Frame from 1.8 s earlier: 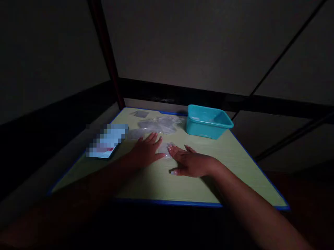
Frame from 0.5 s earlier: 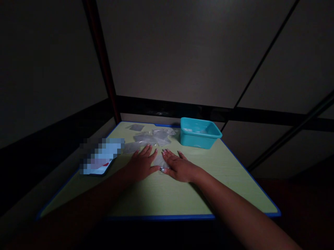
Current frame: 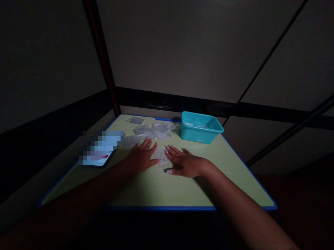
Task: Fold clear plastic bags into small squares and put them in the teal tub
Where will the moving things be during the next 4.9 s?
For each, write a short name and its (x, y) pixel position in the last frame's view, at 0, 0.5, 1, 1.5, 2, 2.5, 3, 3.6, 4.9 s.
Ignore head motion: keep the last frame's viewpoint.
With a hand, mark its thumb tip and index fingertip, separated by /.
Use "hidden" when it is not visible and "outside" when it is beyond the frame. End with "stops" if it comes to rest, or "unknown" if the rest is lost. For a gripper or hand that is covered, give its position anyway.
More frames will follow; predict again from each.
left hand: (159, 160)/(157, 145) (158, 161)/(156, 145) (160, 160)/(167, 148) (159, 151)/(161, 150) (162, 159)/(165, 157) (162, 160)/(164, 159) (162, 160)/(165, 159) (161, 159)/(164, 158) (161, 147)/(165, 139)
right hand: (167, 174)/(164, 152) (170, 181)/(163, 158) (170, 185)/(161, 158) (174, 149)/(172, 149) (180, 142)/(177, 138) (178, 139)/(176, 136) (175, 141)/(174, 139) (171, 146)/(169, 145) (164, 150)/(163, 156)

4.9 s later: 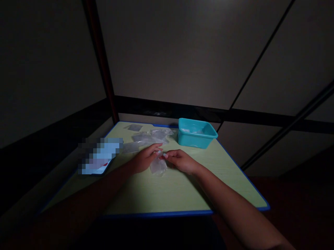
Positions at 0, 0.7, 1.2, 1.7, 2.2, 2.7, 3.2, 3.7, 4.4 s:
small folded clear plastic bag: (159, 164) (159, 163) (159, 156) (159, 157) (159, 152) (159, 151) (159, 151) (160, 153) (160, 155)
left hand: (160, 153)/(163, 145) (161, 155)/(159, 154) (159, 149)/(155, 148) (161, 154)/(161, 154) (157, 148)/(157, 148) (157, 147)/(158, 147) (158, 147)/(158, 147) (160, 150)/(161, 149) (162, 151)/(160, 152)
right hand: (163, 156)/(162, 162) (163, 156)/(166, 163) (162, 157)/(165, 154) (162, 155)/(166, 156) (168, 150)/(168, 150) (166, 153)/(168, 150) (167, 152)/(168, 150) (165, 153)/(169, 152) (165, 149)/(167, 151)

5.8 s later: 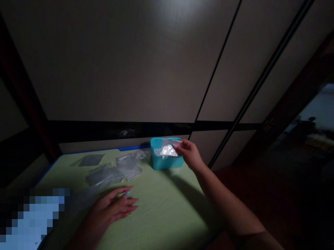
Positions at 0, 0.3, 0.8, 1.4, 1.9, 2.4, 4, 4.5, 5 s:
left hand: (131, 192)/(132, 189) (131, 193)/(132, 191) (131, 193)/(131, 194) (129, 192)/(132, 194) (130, 193)/(134, 194) (130, 193)/(134, 195) stops
right hand: (171, 145)/(176, 148) (171, 142)/(172, 142) unknown

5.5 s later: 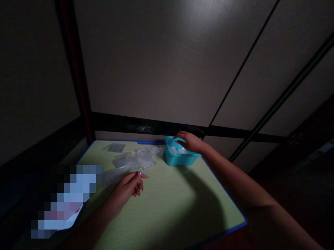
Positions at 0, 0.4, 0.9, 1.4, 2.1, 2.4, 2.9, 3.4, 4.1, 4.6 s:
large crinkled clear plastic bag: (146, 156) (144, 156) (150, 150) (141, 170) (147, 197) (155, 177) (160, 176) (157, 171) (161, 185) (162, 187)
left hand: (144, 173)/(146, 179) (136, 167)/(137, 175) (135, 166)/(136, 170) (136, 168)/(141, 170) (149, 180)/(142, 186) (146, 176)/(138, 182) (145, 171)/(143, 168) (146, 173)/(144, 169) (147, 172)/(146, 169) (148, 176)/(145, 161)
right hand: (177, 142)/(173, 140) (141, 171)/(139, 160) (156, 149)/(150, 145) (143, 163)/(142, 160) (152, 188)/(156, 192) (167, 165)/(166, 171) (172, 168)/(174, 172) (175, 169)/(175, 173) (166, 185)/(171, 183) (166, 186)/(171, 190)

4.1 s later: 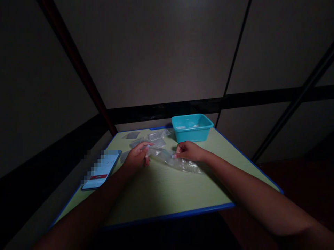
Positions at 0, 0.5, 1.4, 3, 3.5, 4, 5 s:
large crinkled clear plastic bag: (170, 159) (171, 160) (166, 148) (169, 159) (167, 158) (168, 157) (163, 151)
left hand: (151, 146)/(154, 145) (153, 149)/(152, 139) (157, 155)/(153, 160) (153, 151)/(154, 151) (154, 153)/(157, 155) unknown
right hand: (173, 157)/(179, 156) (172, 157)/(179, 162) (181, 134)/(182, 144) (178, 138)/(182, 144) (178, 138)/(181, 143) (175, 145)/(175, 144) (177, 145)/(182, 146)

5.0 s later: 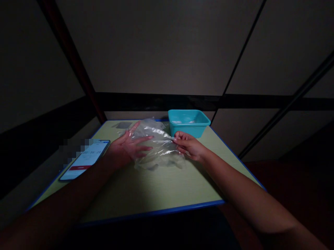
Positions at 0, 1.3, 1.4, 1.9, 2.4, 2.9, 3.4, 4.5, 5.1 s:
large crinkled clear plastic bag: (157, 144) (156, 146) (153, 150) (152, 169) (151, 183) (154, 180) (164, 177) (168, 177) (168, 177)
left hand: (131, 130)/(143, 126) (145, 147)/(147, 144) (143, 146)/(143, 147) (145, 143)/(145, 139) (145, 140)/(155, 147) (146, 145)/(155, 145) (155, 174)/(159, 150) (151, 187)/(158, 151) (152, 187)/(158, 151)
right hand: (173, 140)/(178, 141) (169, 155)/(167, 157) (165, 163)/(165, 164) (166, 190)/(168, 191) (171, 214)/(172, 209) (172, 218)/(148, 190) (165, 166)/(154, 159) (177, 155)/(169, 149) (172, 152)/(167, 135)

